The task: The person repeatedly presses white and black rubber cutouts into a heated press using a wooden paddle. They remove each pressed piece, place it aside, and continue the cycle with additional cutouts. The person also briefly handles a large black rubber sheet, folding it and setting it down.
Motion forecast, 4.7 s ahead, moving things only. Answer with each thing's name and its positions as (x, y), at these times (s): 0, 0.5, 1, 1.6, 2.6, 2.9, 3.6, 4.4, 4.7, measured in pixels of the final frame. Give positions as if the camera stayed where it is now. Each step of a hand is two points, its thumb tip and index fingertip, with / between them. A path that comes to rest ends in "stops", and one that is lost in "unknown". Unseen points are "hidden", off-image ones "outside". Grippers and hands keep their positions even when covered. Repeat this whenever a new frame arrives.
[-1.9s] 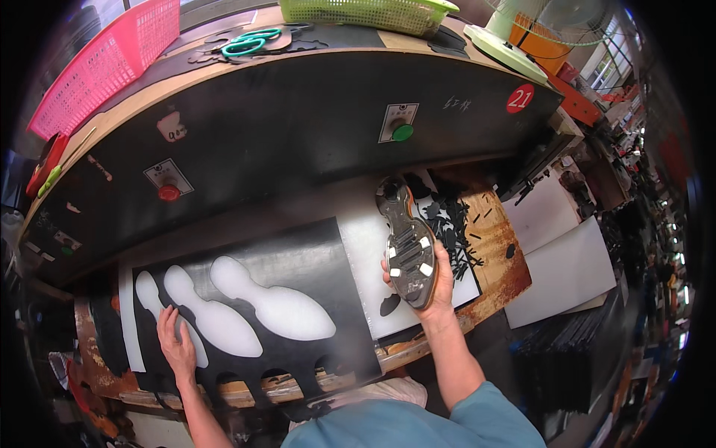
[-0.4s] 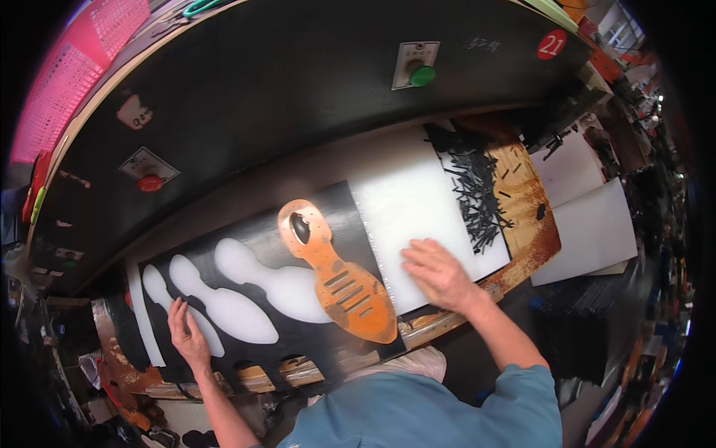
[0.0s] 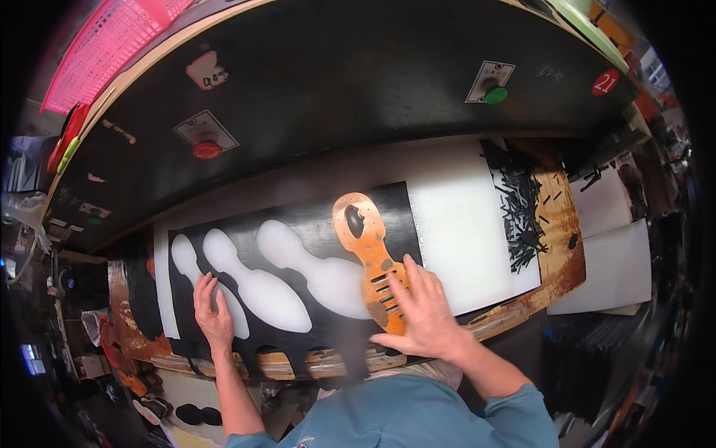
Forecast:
orange sole-shaped cutting die: (373, 260) (447, 246) (461, 242) stops
black rubber sheet with sole-shaped holes: (293, 280) (293, 280) (282, 305) (291, 324) (364, 404) (433, 438) outside outside outside
left hand: (217, 293)/(215, 281) (219, 303)/(212, 287) (210, 284)/(193, 265) (222, 293)/(205, 266) (375, 416)/(372, 412) outside unknown
right hand: (392, 321)/(405, 268) (449, 306)/(462, 251) (370, 253)/(379, 207) (381, 330)/(402, 316) outside outside unknown

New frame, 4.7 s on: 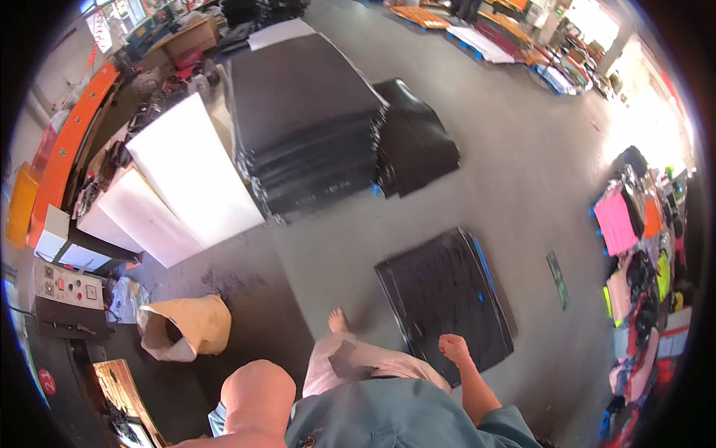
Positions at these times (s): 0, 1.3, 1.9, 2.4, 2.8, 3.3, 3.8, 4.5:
large black rubber sheet: (300, 90) (300, 90) (271, 80) (264, 75) (297, 109) (305, 123) (265, 47) (152, 140)
right hand: (439, 341)/(438, 339) (284, 66)/(287, 59) (270, 53)/(281, 49) (270, 51)/(279, 49) (289, 97)/(297, 96) (303, 172)/(310, 168) (300, 20)/(314, 17) outside

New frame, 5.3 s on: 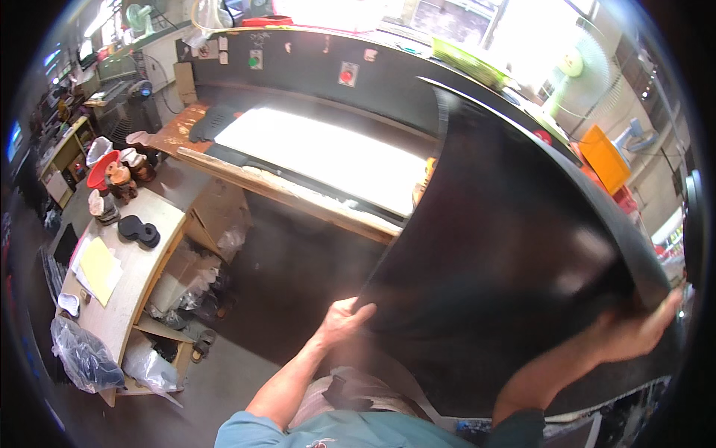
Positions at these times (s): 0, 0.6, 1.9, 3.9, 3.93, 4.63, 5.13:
orange sole-shaped cutting die: (425, 181) (425, 181) (425, 181) (355, 171) (355, 173) (350, 176) (352, 182)
large black rubber sheet: (515, 252) (338, 214) (316, 178) (327, 170) stops
left hand: (371, 307)/(375, 306) (232, 235)/(238, 241) (286, 159)/(284, 141) (276, 145)/(279, 133) stops
right hand: (672, 292)/(671, 276) (413, 276)/(415, 286) (368, 191)/(384, 179) (350, 179)/(361, 169) (355, 179)/(362, 172) (363, 177)/(363, 176) (443, 180)/(433, 190)

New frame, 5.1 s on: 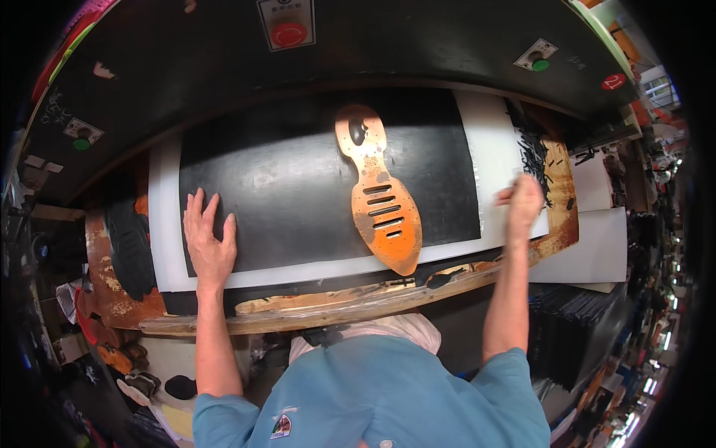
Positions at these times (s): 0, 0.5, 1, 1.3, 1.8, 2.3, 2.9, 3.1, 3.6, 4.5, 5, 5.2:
orange sole-shaped cutting die: (378, 190) (406, 182) (320, 183) (296, 177) (307, 172) (276, 174) stops
sliding press tray with white cutting board: (330, 207) (330, 207) (330, 207) (330, 207) (330, 207) (325, 202) (331, 204) (326, 211) (332, 217) (346, 232) (326, 233) (322, 239)
left hand: (227, 219)/(215, 196) (219, 241)/(203, 216) (217, 251)/(194, 220) (205, 252)/(183, 220) (196, 251)/(179, 220) (135, 442)/outside outside outside outside (295, 321)/(298, 319) (300, 285)/(292, 287) (300, 287)/(291, 290)
right hand: (524, 170)/(509, 182) (391, 255)/(401, 199) (268, 263)/(269, 212) (224, 246)/(217, 201) (212, 240)/(212, 194) (326, 297)/(328, 302) (310, 284)/(318, 292) (308, 280)/(317, 288) (308, 283)/(317, 290) (427, 257)/(417, 263) (591, 195)/(576, 196) (495, 239)/(486, 249)

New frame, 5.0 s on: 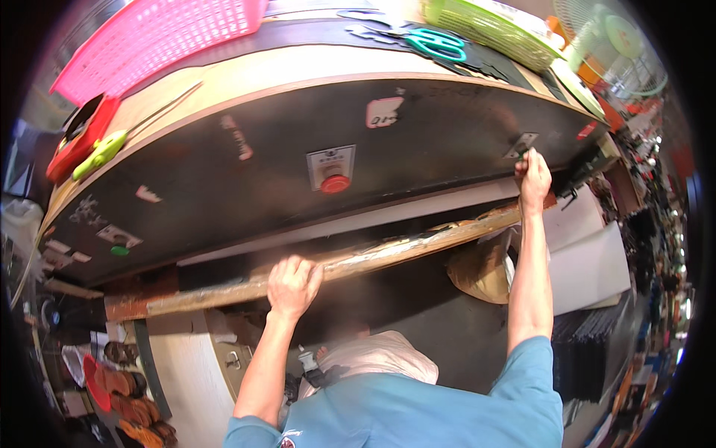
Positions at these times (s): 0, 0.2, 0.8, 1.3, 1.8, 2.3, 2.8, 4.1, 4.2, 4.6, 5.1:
orange sole-shaped cutting die: (283, 223) (283, 223) (283, 223) (283, 223) (257, 292) (297, 334) (324, 330) (341, 320) (326, 311) (309, 306) (303, 320)
sliding press tray with white cutting board: (336, 241) (333, 242) (323, 245) (300, 288) (286, 341) (286, 341) (286, 341) (286, 341) (286, 341) (286, 341) (335, 343)
black slotted rubber sole: hidden hidden hidden hidden hidden (348, 278) (278, 296) (178, 326) stops
left hand: (317, 268)/(311, 269) (318, 265)/(310, 267) (319, 263)/(311, 266) (338, 333)/(334, 331) (254, 356)/(244, 338) (308, 389)/(274, 361) (240, 387)/(245, 372) (341, 403)/(340, 386) (322, 393)/(319, 380) (307, 377)/(304, 367) (322, 405)/(321, 408)
right hand: (532, 150)/(521, 157) (470, 205)/(467, 219) (431, 226)/(435, 227) (413, 266)/(416, 263) (254, 338)/(262, 296) (318, 381)/(308, 324) (353, 374)/(333, 320) (343, 368)/(351, 322) (332, 365)/(336, 324) (315, 352)/(312, 321) (314, 364)/(320, 331)

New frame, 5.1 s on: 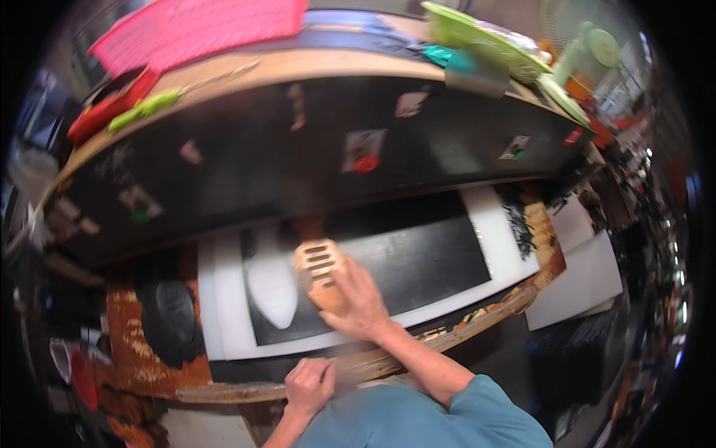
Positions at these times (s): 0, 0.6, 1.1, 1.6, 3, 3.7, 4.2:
orange sole-shaped cutting die: (318, 260) hidden hidden hidden (370, 289) (351, 304) (397, 287)
sliding press tray with white cutting board: (347, 286) (388, 285) (369, 286) (338, 287) (334, 319) stops
black slotted rubber sole: hidden hidden hidden hidden (360, 304) (339, 324) (285, 333)
left hand: (329, 366)/(329, 369) (305, 326)/(300, 334) (299, 309)/(293, 318) (303, 314)/(297, 323) (351, 345)/(328, 325) (314, 357)/(317, 346) (280, 365)/(276, 348)
right hand: (324, 313)/(333, 269) (532, 179)/(527, 184) (451, 257)/(453, 260) (448, 263)/(449, 267) (389, 334)/(376, 290) (387, 352)/(368, 306) (405, 341)/(407, 304)

